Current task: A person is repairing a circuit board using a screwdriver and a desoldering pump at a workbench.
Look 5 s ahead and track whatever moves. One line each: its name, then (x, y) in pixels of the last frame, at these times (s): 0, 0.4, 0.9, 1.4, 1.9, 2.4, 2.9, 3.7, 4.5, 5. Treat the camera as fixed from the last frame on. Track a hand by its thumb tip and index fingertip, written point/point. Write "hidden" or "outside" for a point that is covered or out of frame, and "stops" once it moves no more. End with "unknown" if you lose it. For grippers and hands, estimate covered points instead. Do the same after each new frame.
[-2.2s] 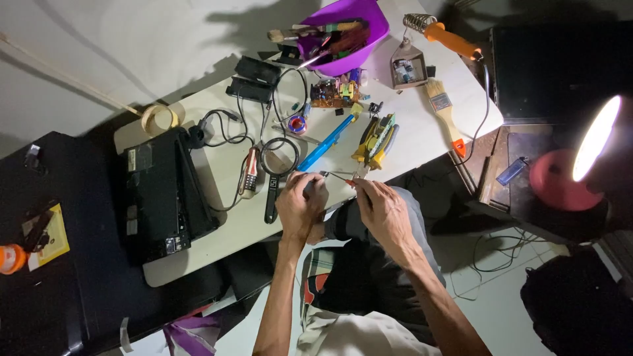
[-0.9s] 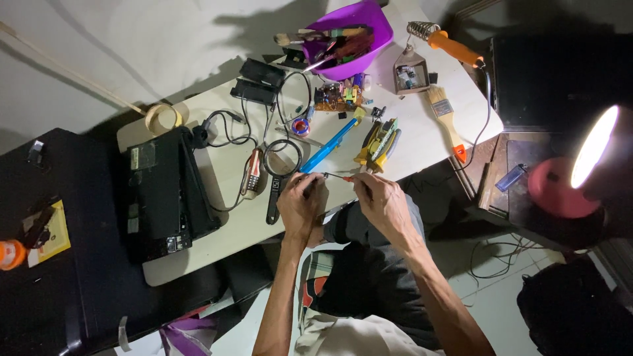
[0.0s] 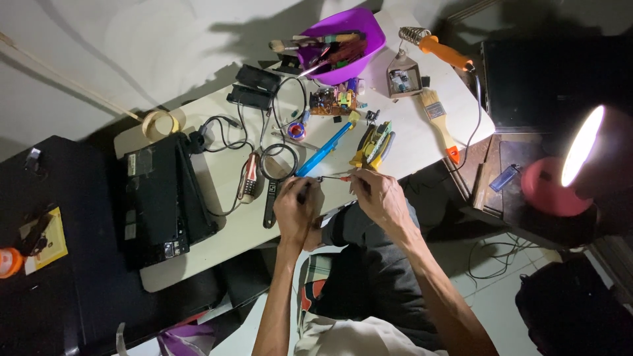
small red screwdriver: (345, 179) (345, 183) (341, 187) (340, 187) (340, 187) (369, 171) (415, 122) (411, 161) (380, 210) (386, 208)
tiny black electronic component: (319, 179) (318, 181) (317, 181) (318, 181) (319, 181) (348, 161) (395, 108) hidden hidden hidden
left hand: (314, 184)/(313, 179) (312, 183)/(311, 180) (315, 184)/(315, 180) (312, 184)/(313, 180) (316, 186)/(316, 181) (345, 164)/(346, 161) (394, 112)/(394, 108) (345, 155)/(347, 150) (324, 191)/(325, 186) (335, 183)/(331, 168)
right hand: (353, 180)/(351, 181) (352, 183)/(352, 187) (350, 188)/(349, 191) (349, 187)/(347, 191) (348, 185)/(349, 194) (378, 175)/(375, 179) (427, 125)/(420, 127) (422, 171)/(412, 165) (393, 217)/(384, 214) (399, 214)/(390, 211)

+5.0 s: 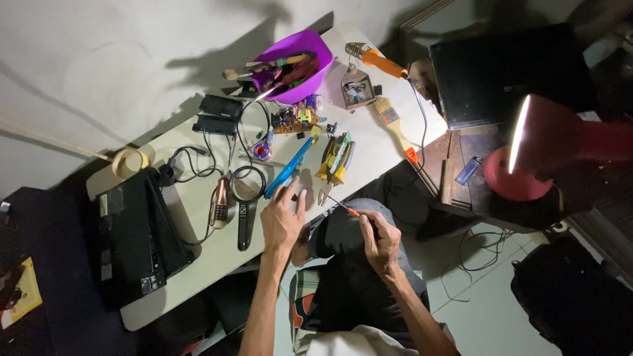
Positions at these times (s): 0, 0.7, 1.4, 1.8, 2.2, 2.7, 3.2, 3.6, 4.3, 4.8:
small red screwdriver: (352, 212) (360, 208) (360, 188) (365, 179) (370, 171) (376, 162) (375, 176) (364, 177) (356, 172) (348, 173)
green circuit board: (338, 156) (338, 156) (338, 156) (336, 159) (334, 158) (344, 157) (334, 170) (322, 173) (306, 172) (303, 174)
left hand: (303, 194)/(298, 180) (319, 190)/(313, 177) (327, 190)/(310, 176) (317, 191)/(307, 180) (315, 188)/(306, 181) (346, 176)/(330, 155) (308, 158)/(312, 157) (308, 155)/(305, 148) (290, 148)/(320, 165) (286, 155)/(317, 155)
right hand: (365, 216)/(356, 213) (371, 214)/(363, 210) (359, 194)/(356, 181) (344, 154)/(344, 151) (343, 153)/(341, 150) (358, 165)/(355, 162) (348, 178)/(345, 174) (335, 179)/(333, 176) (362, 175)/(345, 171) (347, 179)/(350, 167)

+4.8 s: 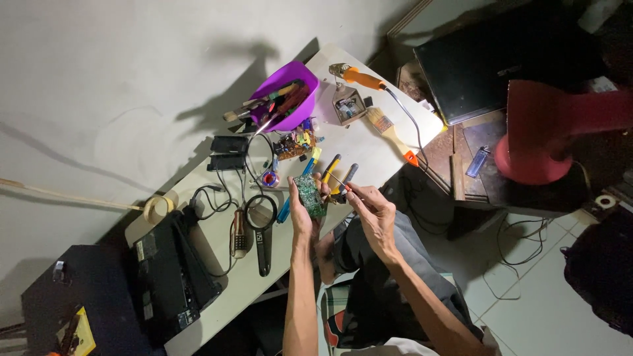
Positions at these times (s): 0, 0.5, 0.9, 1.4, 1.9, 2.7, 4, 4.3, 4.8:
small red screwdriver: (347, 188) (344, 191) (349, 173) (347, 186) (346, 186) (347, 187) (350, 187) stops
green circuit board: (311, 195) (312, 196) (312, 194) (313, 194) (313, 194) (313, 195) (309, 198) (306, 199) (294, 205)
left hand: (289, 180)/(318, 175) (291, 179)/(316, 173) (285, 184)/(307, 179) (294, 179)/(318, 177) (292, 175)/(320, 182) (292, 178)/(317, 174) (292, 177)/(318, 171) (291, 180)/(312, 170) (282, 207)/(286, 192)
right hand: (348, 194)/(348, 182) (343, 194)/(346, 183) (347, 175)/(350, 170) (345, 186)/(345, 184) (346, 184)/(344, 182) (346, 186)/(344, 183) (353, 183)/(350, 183) (355, 183)/(353, 183) (359, 184)/(356, 183)

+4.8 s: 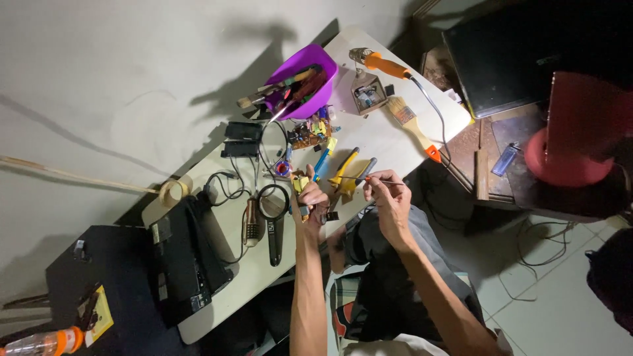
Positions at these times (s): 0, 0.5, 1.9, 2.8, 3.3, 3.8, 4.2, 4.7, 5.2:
small red screwdriver: (368, 179) (367, 181) (329, 174) (328, 165) (324, 167) stops
green circuit board: (305, 196) (302, 200) (314, 185) (332, 173) (356, 149) (351, 165) (347, 168) (349, 165) (349, 164)
left hand: (292, 197)/(297, 183) (301, 198)/(305, 168) (287, 173)/(315, 167) (299, 181)/(307, 159) (322, 193)/(314, 181) (332, 188)/(324, 178) (326, 184)/(324, 182) (330, 183)/(326, 183) (334, 184)/(329, 183)
right hand: (373, 179)/(370, 177) (372, 179)/(370, 177) (333, 170)/(327, 165) (330, 195)/(328, 167) (360, 157)/(355, 138) (360, 166)/(348, 150) (360, 170)/(341, 152) (358, 168)/(356, 142) (360, 165)/(359, 143)

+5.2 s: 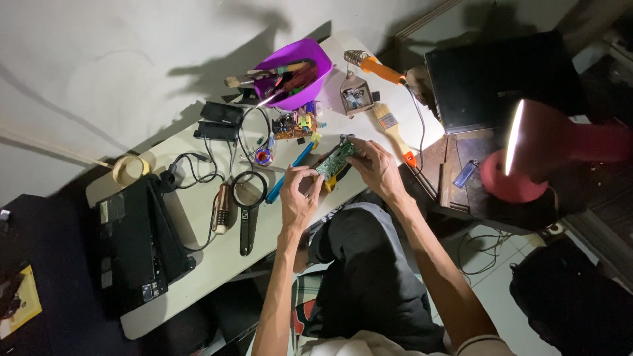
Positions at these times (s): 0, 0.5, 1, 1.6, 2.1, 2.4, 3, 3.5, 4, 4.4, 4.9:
blue desoldering pump: (291, 170) (291, 170) (291, 170) (291, 170) (297, 163) (285, 163) (389, 210) (463, 206) (435, 198) (449, 204) (432, 208)
left hand: (323, 176)/(317, 175) (321, 176)/(315, 175) (320, 175)/(315, 175) (315, 175)/(312, 174) (291, 182)/(288, 167) (286, 174)/(278, 162) (393, 219)/(389, 206) (423, 219)/(424, 209) (432, 216)/(429, 217) (439, 206)/(425, 218) (412, 199)/(414, 166)
right hand: (348, 161)/(350, 140) (343, 158)/(347, 138) (348, 145)/(354, 133) (368, 78)/(376, 83) (348, 203)/(339, 203) (357, 208)/(346, 207) (400, 191)/(376, 200) (511, 208)/(459, 212) (468, 177)/(428, 185) (473, 206)/(464, 191) (471, 234)/(468, 225)

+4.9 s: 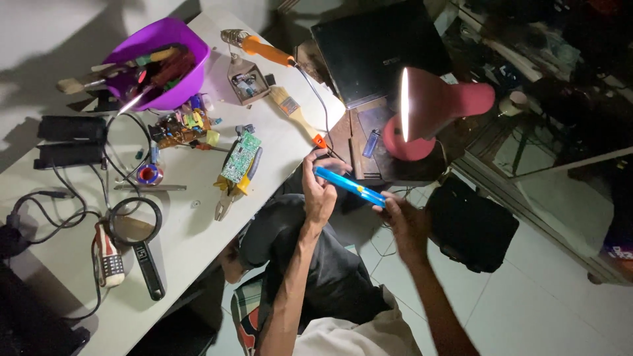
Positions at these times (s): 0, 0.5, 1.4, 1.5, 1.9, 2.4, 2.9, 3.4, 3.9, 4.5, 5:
blue desoldering pump: (351, 187) (324, 208) (322, 203) (322, 203) (321, 205) (320, 207) (323, 206) (321, 215) stops
left hand: (332, 183)/(326, 149) (303, 162)/(318, 169) (296, 153)/(310, 172) (298, 154)/(314, 168) (297, 155)/(312, 171) (299, 156)/(312, 171) (302, 156)/(314, 172) (296, 165)/(312, 179) (294, 163)/(309, 178) (300, 157)/(313, 170) (294, 163)/(309, 177)
right hand: (389, 201)/(385, 193) (341, 245)/(340, 228) (337, 238)/(339, 232) (336, 233)/(335, 231) (326, 216)/(325, 215) (329, 228)/(326, 226) (339, 244)/(337, 233) (329, 224)/(325, 222) (327, 223)/(323, 220) (334, 240)/(329, 234) (324, 218)/(320, 217)

